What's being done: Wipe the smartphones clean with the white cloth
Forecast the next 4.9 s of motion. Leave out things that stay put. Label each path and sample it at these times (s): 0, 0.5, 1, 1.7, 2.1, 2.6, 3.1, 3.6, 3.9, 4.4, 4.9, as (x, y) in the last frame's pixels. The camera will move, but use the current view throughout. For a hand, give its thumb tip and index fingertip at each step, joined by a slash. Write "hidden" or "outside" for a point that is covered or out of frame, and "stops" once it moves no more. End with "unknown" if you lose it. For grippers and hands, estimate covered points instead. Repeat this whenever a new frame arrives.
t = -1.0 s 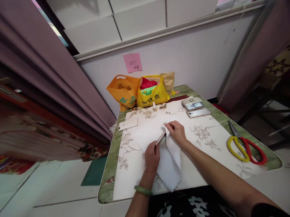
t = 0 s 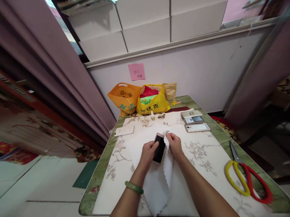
gold smartphone with black screen: (159, 148) (161, 146) (152, 135) (162, 137) (157, 152) (160, 144) (150, 134) (157, 152) (158, 152) (155, 153) (151, 154)
left hand: (159, 143)/(158, 149) (161, 139)/(162, 143) (148, 130)/(150, 134) (157, 137)/(157, 135) (162, 143)/(158, 148) (160, 135)/(160, 140) (145, 130)/(147, 134) (154, 144)/(153, 152) (153, 143)/(153, 144) (144, 160)/(140, 151) (155, 162)/(147, 150)
right hand: (167, 134)/(168, 140) (168, 135)/(166, 139) (160, 140)/(165, 147) (172, 132)/(168, 132) (165, 137)/(166, 142) (169, 132)/(164, 136) (159, 140)/(164, 147) (191, 144)/(189, 147) (177, 143)/(175, 145) (152, 164)/(146, 156) (157, 155)/(151, 145)

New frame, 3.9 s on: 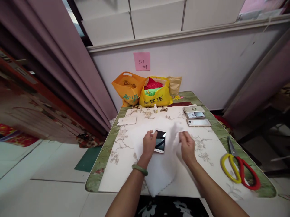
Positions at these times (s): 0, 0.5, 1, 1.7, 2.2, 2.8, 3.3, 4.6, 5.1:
gold smartphone with black screen: (160, 141) (157, 142) (153, 142) (154, 139) (151, 141) (153, 141) (150, 145) (153, 142) (148, 142)
white cloth with zigzag edge: (164, 157) (157, 159) (160, 153) (161, 154) (158, 152) (157, 153) (153, 150) (157, 157) (152, 152)
left hand: (156, 133)/(156, 134) (146, 147)/(143, 139) (156, 150)/(150, 139) (157, 150)/(148, 138) (151, 150)/(146, 139) (153, 152)/(145, 140) (147, 155)/(147, 142) (151, 154)/(145, 139) (145, 154)/(144, 140)
right hand: (180, 134)/(178, 135) (154, 151)/(148, 144) (159, 144)/(154, 134) (161, 139)/(162, 129) (168, 136)/(166, 131) (161, 143)/(157, 140) (163, 139)/(159, 137) (158, 141)/(158, 139) (154, 137)/(153, 137)

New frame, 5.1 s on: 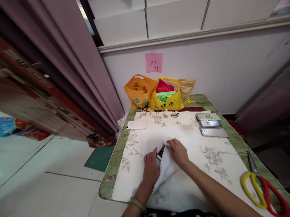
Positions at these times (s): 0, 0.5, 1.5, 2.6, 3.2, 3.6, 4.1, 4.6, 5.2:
gold smartphone with black screen: (161, 152) (161, 156) (170, 150) (172, 170) (181, 153) (169, 143) (176, 152) hidden hidden
white cloth with zigzag edge: (166, 163) (164, 163) (177, 165) (171, 156) (174, 162) (179, 161) (187, 171) (178, 169) (176, 165)
left hand: (159, 165)/(157, 149) (155, 165)/(157, 150) (172, 162)/(163, 146) (173, 155)/(174, 154) (183, 150)/(182, 153) (169, 142)/(166, 144) (172, 149)/(172, 148) (157, 141)/(151, 137) (162, 137)/(157, 133)
right hand: (168, 147)/(166, 145) (166, 152)/(164, 143) (194, 171)/(189, 158) (175, 156)/(169, 146) (187, 144)/(180, 141) (205, 159)/(194, 154) (229, 179)/(241, 192) (209, 157)/(204, 149) (188, 168)/(186, 166)

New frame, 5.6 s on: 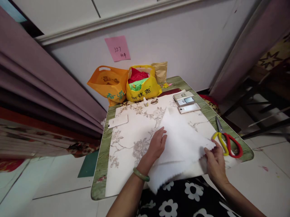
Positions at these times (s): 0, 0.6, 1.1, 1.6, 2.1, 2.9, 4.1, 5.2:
gold smartphone with black screen: hidden (166, 129) (166, 129) hidden hidden (163, 134) (158, 137) hidden
white cloth with zigzag edge: (174, 148) (169, 147) (168, 146) (171, 142) (174, 143) (163, 150) (159, 147) (166, 138)
left hand: (167, 137)/(168, 132) (162, 137)/(158, 127) (162, 133)/(158, 124) (168, 131)/(164, 121) (175, 135)/(172, 124) (142, 149)/(143, 133) (149, 163)/(147, 165) (165, 146)/(162, 134)
right hand: (206, 150)/(212, 141) (178, 152)/(177, 138) (178, 152)/(178, 138) (178, 151)/(178, 137) (178, 151)/(178, 137) (174, 136)/(162, 132) (170, 134)/(172, 124) (180, 134)/(177, 129)

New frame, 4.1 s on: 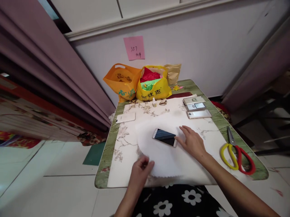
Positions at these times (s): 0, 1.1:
white cloth with zigzag edge: (165, 148) (172, 141)
left hand: (154, 161)/(151, 164) (170, 148)/(168, 135)
right hand: (177, 136)/(179, 127) (187, 138)/(184, 133)

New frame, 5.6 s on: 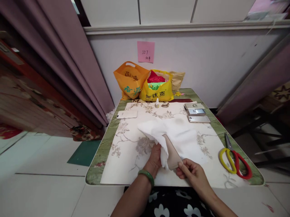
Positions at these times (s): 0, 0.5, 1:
gold smartphone with black screen: (173, 153) (161, 133) (177, 158)
right hand: (179, 163)/(180, 170) (169, 143)/(171, 149) (187, 170)/(187, 175)

